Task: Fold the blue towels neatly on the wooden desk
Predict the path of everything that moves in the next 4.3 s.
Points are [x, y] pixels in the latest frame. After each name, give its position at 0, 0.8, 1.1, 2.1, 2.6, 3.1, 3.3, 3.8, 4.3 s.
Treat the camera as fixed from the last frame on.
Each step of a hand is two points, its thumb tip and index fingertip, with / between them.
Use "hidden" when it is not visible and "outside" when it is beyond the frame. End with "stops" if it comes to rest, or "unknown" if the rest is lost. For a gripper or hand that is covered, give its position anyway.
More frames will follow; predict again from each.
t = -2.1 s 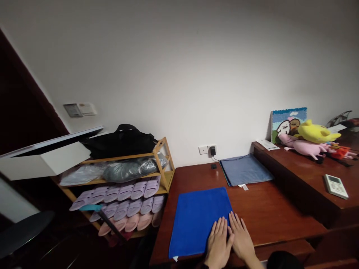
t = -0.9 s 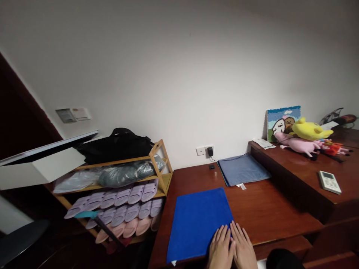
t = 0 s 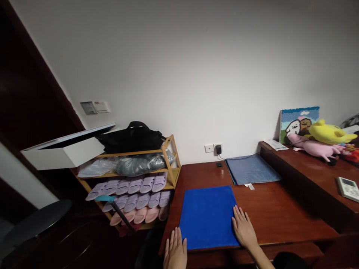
left hand: [183, 239]/[180, 227] [196, 216]/[191, 207] [190, 220]/[185, 211] [193, 208]/[188, 201] [192, 209]/[186, 202] [224, 195]/[221, 188] [213, 195]/[210, 189] [184, 205]/[183, 197] [184, 205]/[185, 198]
right hand: [232, 218]/[232, 207] [232, 218]/[233, 208] [231, 208]/[231, 199] [230, 207]/[231, 198] [226, 194]/[227, 187] [226, 195]/[226, 187] [226, 194]/[226, 187] [225, 194]/[226, 187] [241, 179]/[241, 175]

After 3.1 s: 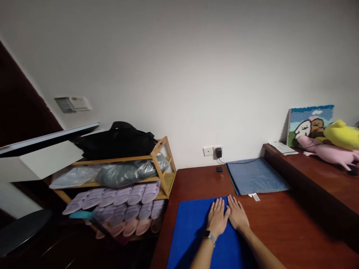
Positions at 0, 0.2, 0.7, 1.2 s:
left hand: [226, 210]/[223, 200] [213, 209]/[210, 200] [179, 221]/[179, 209] [179, 221]/[180, 211]
right hand: [228, 207]/[228, 198] [228, 206]/[228, 197] [227, 207]/[227, 197] [245, 188]/[245, 183]

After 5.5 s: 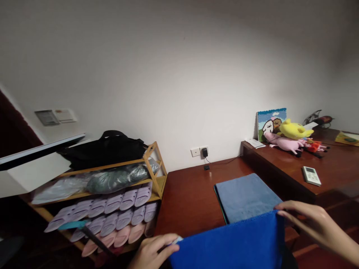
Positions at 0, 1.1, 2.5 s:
folded royal blue towel: [230, 247] [249, 196] [248, 205]
stack of grey-blue towels: [247, 198] [247, 198] [255, 212]
left hand: [175, 245]/[178, 241] [237, 225]/[239, 228] [236, 217]/[235, 216]
right hand: [282, 218]/[276, 211] [288, 206]/[285, 205] [277, 204]/[280, 207]

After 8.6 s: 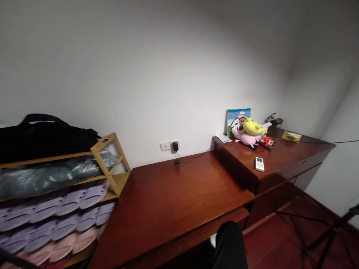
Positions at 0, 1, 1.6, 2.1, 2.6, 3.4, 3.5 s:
blue towel with green trim: hidden hidden [273, 165] [175, 156] [154, 167] [172, 164] [175, 167]
crumpled royal blue towel: hidden hidden [265, 228] [154, 158] [119, 174] [141, 173] [141, 173]

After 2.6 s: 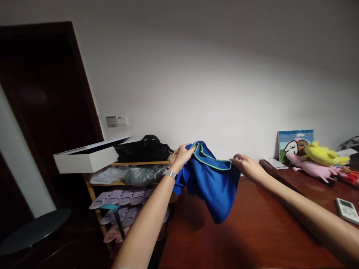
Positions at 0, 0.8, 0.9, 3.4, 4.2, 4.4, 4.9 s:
blue towel with green trim: [213, 179] [229, 180] [231, 184] [210, 177] stops
crumpled royal blue towel: [182, 179] [194, 183] stops
long royal blue towel with white tag: hidden hidden hidden hidden hidden outside [259, 242]
left hand: [198, 146]/[194, 151] [211, 143]/[213, 145] [218, 145]/[215, 145] [209, 254]/[208, 247] [255, 254]/[253, 246] outside/[292, 235] [250, 228]/[241, 204]
right hand: [234, 163]/[230, 165] [214, 124]/[211, 124] [215, 124]/[212, 124] unknown

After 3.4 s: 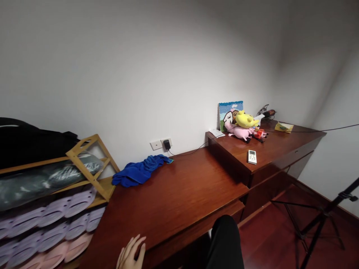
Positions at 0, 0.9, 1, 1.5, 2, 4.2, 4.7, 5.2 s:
long royal blue towel with white tag: hidden hidden [234, 226] [163, 234] [137, 235] [168, 178] [176, 207] [174, 212]
left hand: [142, 246]/[144, 239] [177, 231]/[180, 221] [208, 246]/[202, 204] [143, 227]/[149, 195] [120, 216]/[125, 204] [45, 223]/[58, 216] unknown

